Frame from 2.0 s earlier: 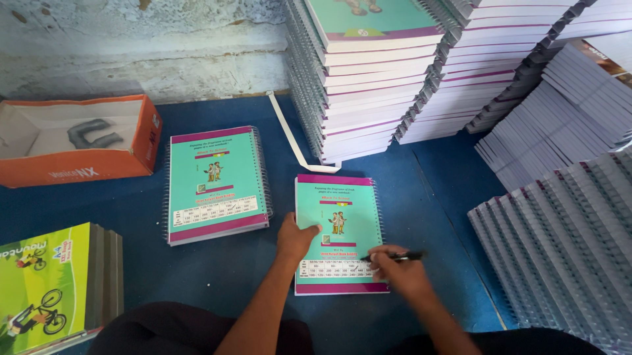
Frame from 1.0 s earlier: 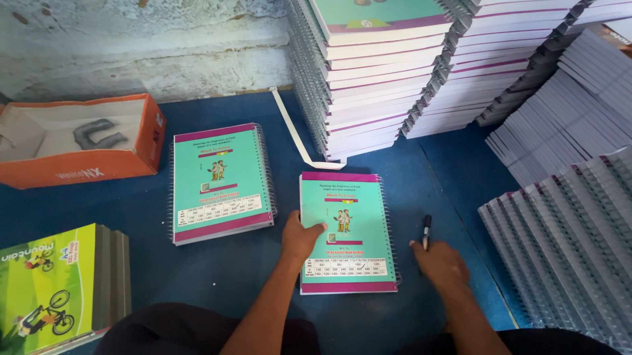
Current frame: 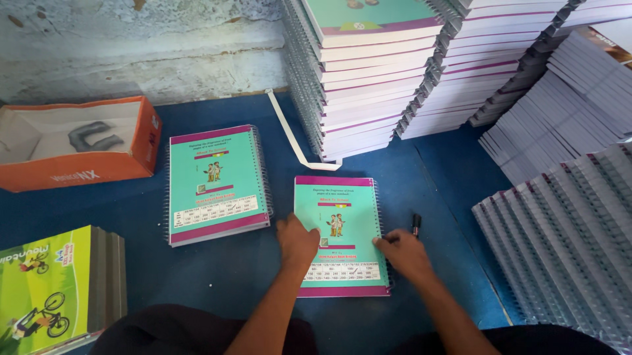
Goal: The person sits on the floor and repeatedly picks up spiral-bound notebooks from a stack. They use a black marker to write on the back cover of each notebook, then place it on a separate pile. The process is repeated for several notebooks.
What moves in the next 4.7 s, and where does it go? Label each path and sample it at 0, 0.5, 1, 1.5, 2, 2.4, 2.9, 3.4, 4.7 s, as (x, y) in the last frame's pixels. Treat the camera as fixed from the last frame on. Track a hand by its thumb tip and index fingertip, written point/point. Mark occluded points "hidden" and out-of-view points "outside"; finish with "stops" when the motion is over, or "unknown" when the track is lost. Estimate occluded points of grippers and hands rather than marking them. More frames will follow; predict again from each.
teal spiral notebook: (340, 236) (339, 237) (342, 236) (344, 230) (365, 251) (355, 241) (362, 241) (360, 240) (252, 200)
left hand: (317, 230)/(298, 218) (316, 234)/(293, 215) (316, 235)/(295, 215) (367, 225)/(387, 195) (360, 230)/(371, 216) (354, 234)/(364, 216) (352, 240)/(355, 219) (346, 237)/(355, 220) (223, 196)/(217, 180)
right hand: (375, 240)/(387, 239) (374, 236)/(386, 243) (370, 240)/(373, 234) (369, 235)/(366, 213) (372, 252)/(368, 222) (383, 251)/(376, 217) (380, 241)/(374, 217) (368, 251)/(369, 212) (282, 243)/(278, 222)

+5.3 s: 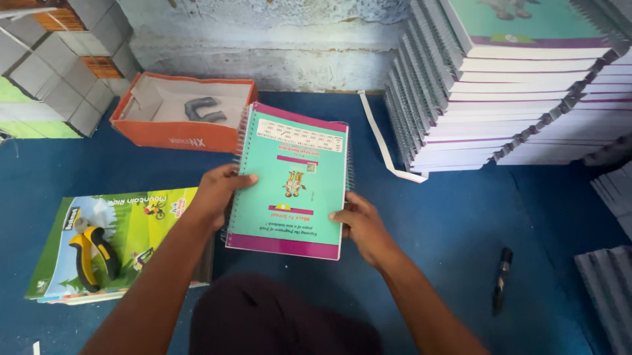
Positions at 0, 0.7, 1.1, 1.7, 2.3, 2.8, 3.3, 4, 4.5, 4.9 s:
teal spiral notebook: (291, 181) (305, 160) (304, 165) (303, 167) (306, 167) (304, 165) (316, 170) stops
left hand: (255, 178)/(255, 174) (274, 159)/(273, 159) (275, 163)/(272, 164) (274, 163)/(266, 158) (277, 163)/(261, 160) (284, 168)/(260, 156) (325, 193)/(323, 177) (420, 251)/(420, 233) stops
right hand: (332, 213)/(328, 198) (341, 176)/(341, 167) (339, 179)/(340, 173) (343, 177)/(360, 163) (342, 181)/(362, 170) (360, 187)/(368, 186) (433, 240)/(432, 232) (471, 252)/(465, 245) (576, 175)/(563, 170) outside/(628, 86)

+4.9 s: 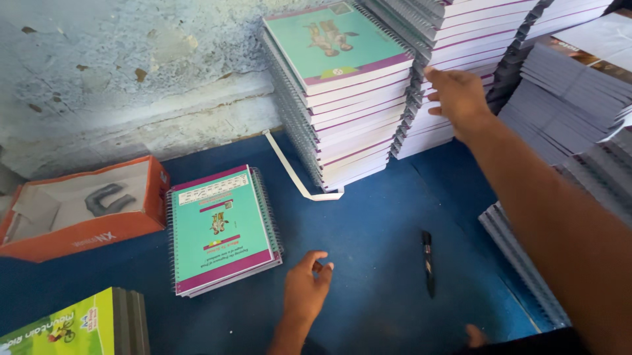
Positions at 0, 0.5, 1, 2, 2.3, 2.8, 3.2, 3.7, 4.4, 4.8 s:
teal spiral notebook: (335, 41) (334, 40) (333, 39) (366, 54) (369, 53) (394, 82) (431, 141) (417, 238) (369, 248) (362, 244)
left hand: (331, 265)/(325, 254) (328, 263)/(322, 252) (326, 261)/(321, 250) (325, 261)/(318, 249) (323, 260)/(315, 246) (327, 263)/(312, 238) (349, 243)/(333, 209) (397, 261)/(410, 247) (365, 262)/(354, 246) (345, 248)/(331, 239)
right hand: (428, 71)/(430, 80) (400, 41)/(412, 53) (395, 43)/(406, 55) (404, 66)/(402, 88) (384, 71)/(375, 85) (421, 109)/(417, 113) (490, 176)/(476, 171) (489, 251)/(476, 253) (470, 202)/(425, 243) (396, 265)/(394, 239)

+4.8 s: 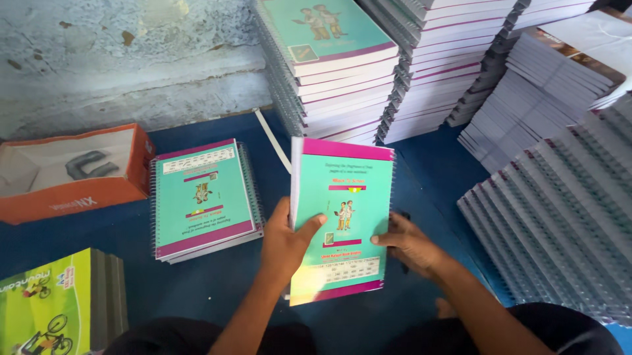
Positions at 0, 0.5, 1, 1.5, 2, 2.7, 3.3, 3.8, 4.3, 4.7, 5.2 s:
black marker: (405, 217) (405, 217) (405, 217) (405, 217) (398, 232) (373, 263) (366, 268) (368, 269) (375, 269) (393, 249) (408, 241)
teal spiral notebook: (342, 219) (337, 230) (334, 238) stops
left hand: (323, 218)/(311, 210) (316, 220)/(309, 212) (312, 226)/(304, 224) (314, 237)/(302, 223) (315, 240)/(293, 225) stops
right hand: (372, 239)/(373, 217) (368, 241)/(374, 225) (366, 243)/(380, 225) (397, 235)/(412, 241) (404, 244)/(413, 258) (371, 263)/(360, 262) (358, 275)/(355, 270) (357, 273)/(354, 269) (362, 272)/(358, 268) (377, 243)/(380, 262) (398, 238)/(414, 260)

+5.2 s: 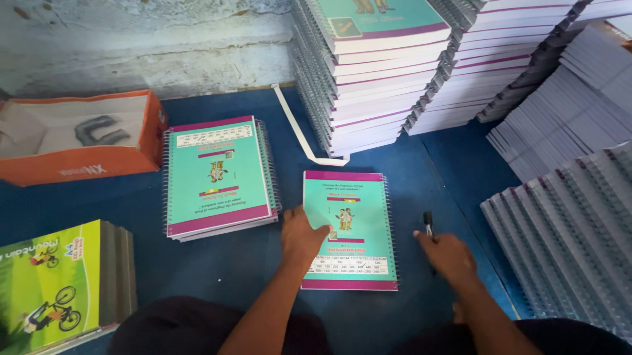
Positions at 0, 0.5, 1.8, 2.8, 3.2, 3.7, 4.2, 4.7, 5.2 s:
black marker: (430, 238) (421, 244) (414, 226) stops
teal spiral notebook: (349, 230) (348, 229) (357, 227) (247, 176) (204, 152) (203, 165) (207, 167) stops
left hand: (330, 229)/(308, 210) (329, 226)/(307, 209) (334, 216)/(326, 197) (209, 170)/(209, 154) (162, 146)/(157, 139) (165, 159)/(159, 156) (173, 167)/(162, 164) (174, 171)/(152, 162) (182, 173)/(173, 162)
right hand: (417, 234)/(431, 257) (417, 237)/(433, 253) (400, 230)/(397, 233) (297, 173)/(293, 167) (247, 144)/(255, 139) (239, 156)/(254, 151) (244, 162)/(258, 152) (245, 164)/(264, 148) (253, 158)/(276, 144)

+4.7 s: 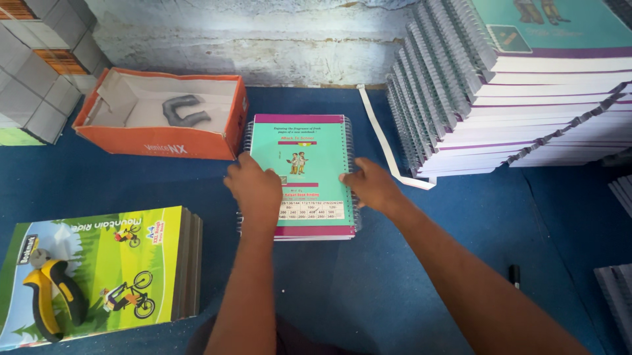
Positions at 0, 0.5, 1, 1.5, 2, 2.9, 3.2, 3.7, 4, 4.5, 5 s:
teal spiral notebook: (299, 175) (302, 173) (327, 184) stops
teal spiral notebook: (545, 18) (545, 18) (545, 18) (545, 18) (545, 18) (556, 3) (558, 17) (555, 66) (545, 99) (549, 133) (522, 209)
left hand: (267, 172)/(248, 158) (276, 175)/(268, 161) (325, 177)/(322, 172) (366, 210)/(365, 205) (435, 122)/(425, 129) (505, 41)/(481, 50) (502, 61)/(480, 66) (505, 121)/(499, 112) (499, 163)/(497, 161) (495, 230)/(492, 222) (463, 285)/(429, 282)
right hand: (341, 177)/(358, 160) (351, 172)/(373, 159) (425, 234)/(430, 218) (487, 272)/(485, 258) (476, 273)/(476, 253) (471, 273)/(477, 252) (470, 273)/(476, 251) (563, 234)/(509, 214) outside/(562, 147) (604, 200)/(567, 186) (599, 272)/(580, 251)

